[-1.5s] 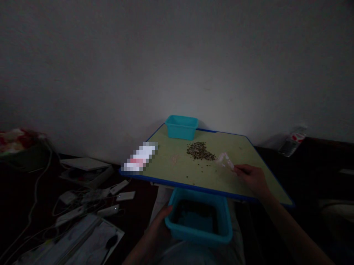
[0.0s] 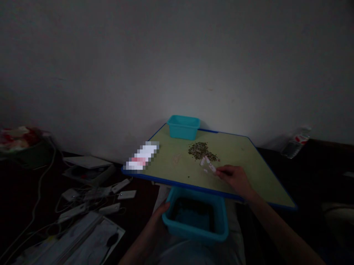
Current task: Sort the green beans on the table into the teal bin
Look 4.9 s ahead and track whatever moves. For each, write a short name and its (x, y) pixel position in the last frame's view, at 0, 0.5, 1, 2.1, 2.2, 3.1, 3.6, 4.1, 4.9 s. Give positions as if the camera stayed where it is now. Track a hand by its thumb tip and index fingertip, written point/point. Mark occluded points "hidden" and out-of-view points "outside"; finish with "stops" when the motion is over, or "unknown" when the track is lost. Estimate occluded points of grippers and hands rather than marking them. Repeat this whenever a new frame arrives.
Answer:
teal plastic bin: (195, 214) (194, 213) (194, 213) (199, 215) (200, 215) (199, 216) (199, 216) (200, 216) (202, 218)
clear plastic triangle ruler: (207, 166) (203, 162) (193, 175) (220, 149) (220, 149) (198, 153) stops
right hand: (218, 172)/(215, 173) (212, 167)/(209, 167) (203, 179)/(200, 181) (228, 154)/(226, 153) (228, 153)/(226, 152) (204, 161)/(203, 162) (210, 164)/(208, 164) (208, 163)/(206, 163) (206, 163)/(205, 164)

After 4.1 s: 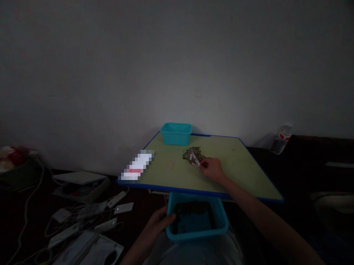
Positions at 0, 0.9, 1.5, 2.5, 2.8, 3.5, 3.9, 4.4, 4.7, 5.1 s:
clear plastic triangle ruler: (194, 160) (193, 159) (192, 162) (186, 159) (183, 160) (188, 160) (200, 154) stops
right hand: (201, 166)/(199, 166) (200, 166)/(199, 167) (200, 168)/(199, 169) (191, 165)/(190, 166) (187, 165)/(186, 167) (191, 167)/(190, 168) (205, 158)/(203, 159) stops

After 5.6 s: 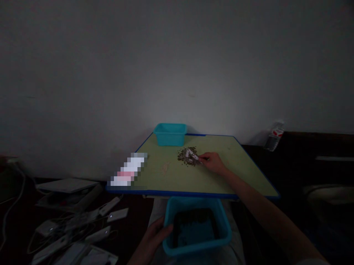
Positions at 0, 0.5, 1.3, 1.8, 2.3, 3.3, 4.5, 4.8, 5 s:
clear plastic triangle ruler: (191, 155) (189, 156) (188, 157) (189, 158) (189, 160) (189, 162) stops

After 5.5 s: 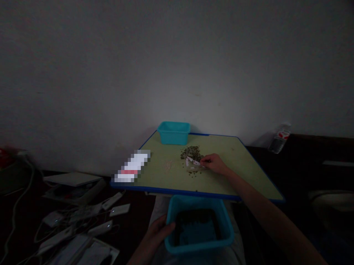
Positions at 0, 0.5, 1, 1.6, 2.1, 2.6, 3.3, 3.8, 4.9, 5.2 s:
clear plastic triangle ruler: (192, 163) (191, 166) (191, 166) (197, 161) (209, 167) (205, 166) (202, 168) (197, 167) (212, 175) (208, 180)
right hand: (202, 164)/(200, 166) (202, 166)/(199, 167) (201, 167)/(199, 167) (207, 163)/(206, 165) (218, 168)/(215, 170) (215, 168)/(213, 169) (212, 169)/(209, 170) (207, 168)/(204, 170) (223, 177)/(221, 180) (218, 183)/(215, 185)

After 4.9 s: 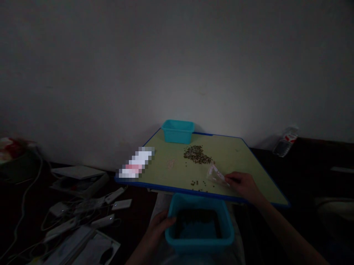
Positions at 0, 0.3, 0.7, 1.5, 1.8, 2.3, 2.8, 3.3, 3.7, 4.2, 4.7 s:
teal plastic bin: (200, 222) (200, 222) (200, 223) (195, 221) (195, 222) (194, 221) (195, 221) (195, 221) (194, 221) (192, 220) (188, 218)
clear plastic triangle ruler: (216, 175) (211, 180) (204, 183) (196, 181) (195, 182) (219, 174) (206, 175) (191, 175) (186, 169) (196, 155) (193, 159)
left hand: (176, 215)/(179, 211) (177, 214)/(181, 209) (178, 215)/(181, 208) (173, 214)/(177, 207) (173, 214)/(177, 208) (172, 214)/(176, 208) (172, 215)/(177, 208) (172, 215)/(176, 210) (172, 215)/(177, 209) (170, 214)/(174, 207) (166, 211)/(171, 206)
right hand: (227, 178)/(224, 181) (222, 183)/(218, 185) (217, 186)/(214, 189) (207, 182)/(203, 184) (207, 184)/(204, 186) (229, 175)/(227, 178) (218, 174)/(215, 177) (203, 173)/(202, 178) (196, 168)/(195, 173) (203, 158)/(200, 157) (202, 163)/(199, 161)

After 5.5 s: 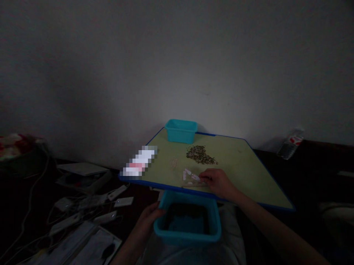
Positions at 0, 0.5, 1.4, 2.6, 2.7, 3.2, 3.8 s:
teal plastic bin: (188, 218) (188, 218) (204, 225) stops
clear plastic triangle ruler: (190, 178) (194, 174) (210, 156) (209, 157) (208, 157) (207, 159) (206, 160)
left hand: (166, 209)/(170, 205) (168, 210)/(171, 206) (182, 216)/(182, 211) (180, 212)/(181, 211) stops
right hand: (203, 179)/(198, 180) (206, 176)/(201, 176) (220, 159)/(216, 159) (219, 160)/(214, 160) (218, 160)/(214, 160) (217, 161)/(213, 160) (216, 163)/(212, 163)

